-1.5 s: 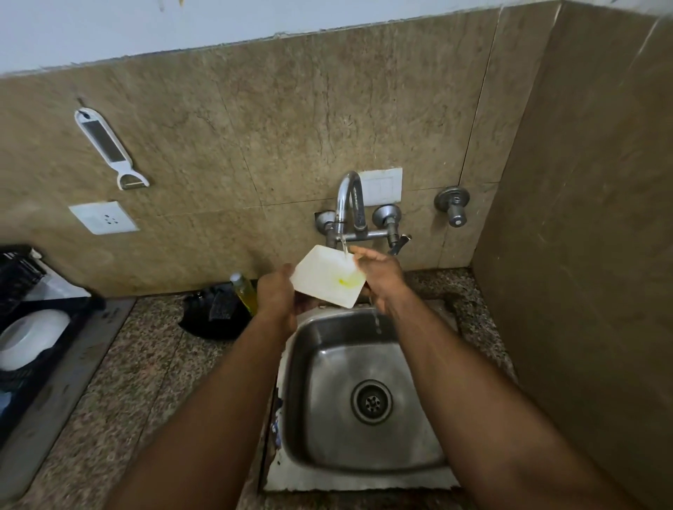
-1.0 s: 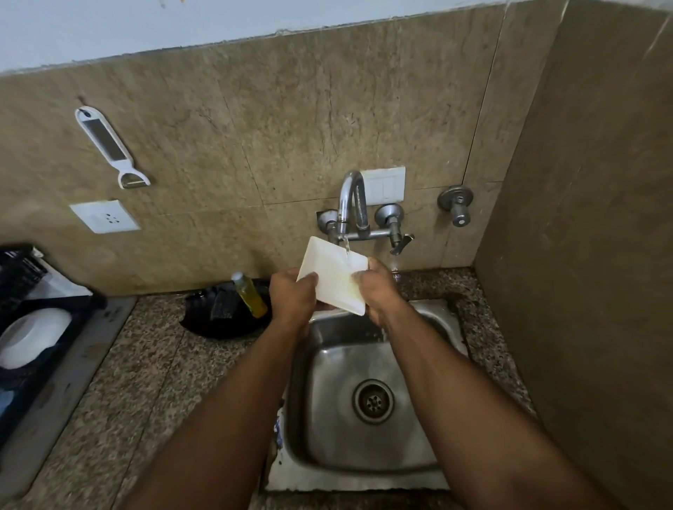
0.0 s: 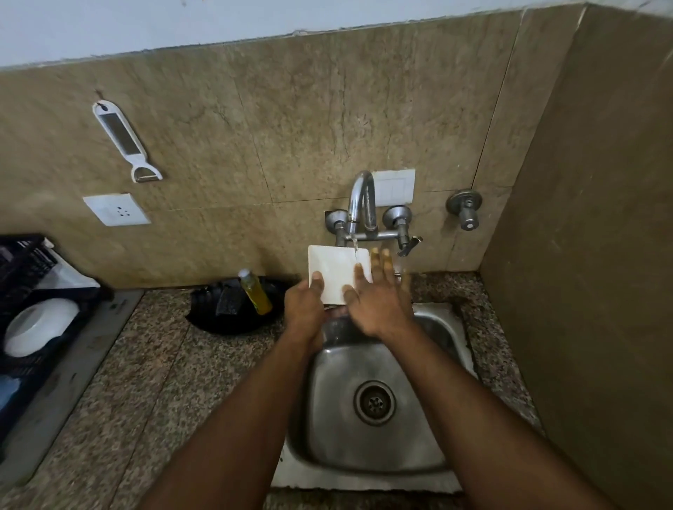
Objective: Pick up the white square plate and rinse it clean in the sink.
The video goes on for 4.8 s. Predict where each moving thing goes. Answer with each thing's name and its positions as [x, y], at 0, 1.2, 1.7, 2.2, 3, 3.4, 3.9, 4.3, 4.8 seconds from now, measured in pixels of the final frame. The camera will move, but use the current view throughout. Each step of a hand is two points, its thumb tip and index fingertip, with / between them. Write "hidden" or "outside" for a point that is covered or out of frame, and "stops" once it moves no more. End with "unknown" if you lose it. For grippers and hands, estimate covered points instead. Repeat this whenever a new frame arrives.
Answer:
white square plate: [339, 273] [382, 300] [370, 311] [375, 323] [368, 310] [361, 299] [359, 289] [365, 302] [383, 297]
left hand: [318, 275]/[330, 279] [359, 314]/[368, 309] [345, 295]/[358, 311] [379, 326]/[358, 327] [389, 335]/[375, 289] [382, 324]/[378, 302] [343, 278]/[371, 285] [338, 286]/[362, 292] [370, 272]/[374, 271]
right hand: [347, 284]/[362, 260] [370, 325]/[361, 299] [363, 297]/[372, 269] [386, 301]/[401, 292] [386, 304]/[382, 300] [383, 290]/[380, 284] [355, 299]/[364, 271] [350, 290]/[353, 279] [392, 266]/[395, 253]

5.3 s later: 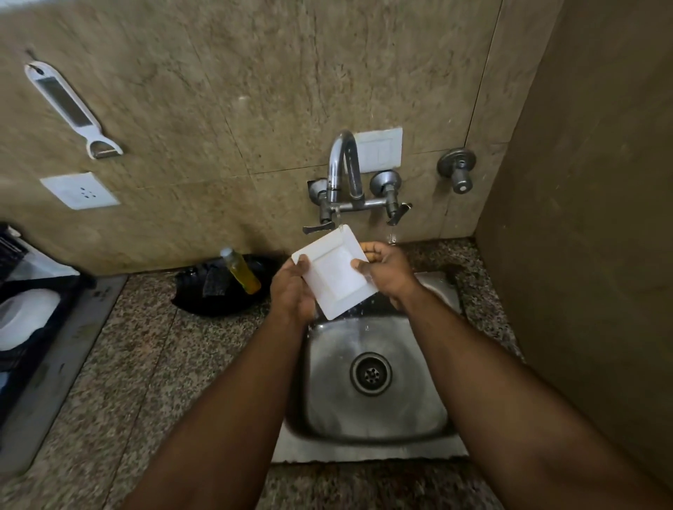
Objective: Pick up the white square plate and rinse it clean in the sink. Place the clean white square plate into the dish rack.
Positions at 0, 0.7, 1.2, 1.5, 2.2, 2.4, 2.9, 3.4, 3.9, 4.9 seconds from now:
white square plate: [335, 271] [355, 277] [347, 284] [347, 282] [345, 254] [336, 258] [270, 290] [18, 318] outside outside
left hand: [311, 260]/[314, 255] [330, 274]/[340, 274] [321, 281]/[325, 268] [320, 285]/[323, 270] [315, 271]/[312, 267] [307, 275]/[304, 270] [240, 304]/[240, 302] outside outside outside
right hand: [354, 264]/[357, 251] [374, 283]/[362, 264] [379, 250]/[392, 217] [389, 282]/[381, 283] [385, 242]/[379, 239] [377, 246]/[372, 245] [307, 275]/[300, 277] [51, 303]/[52, 295] outside outside

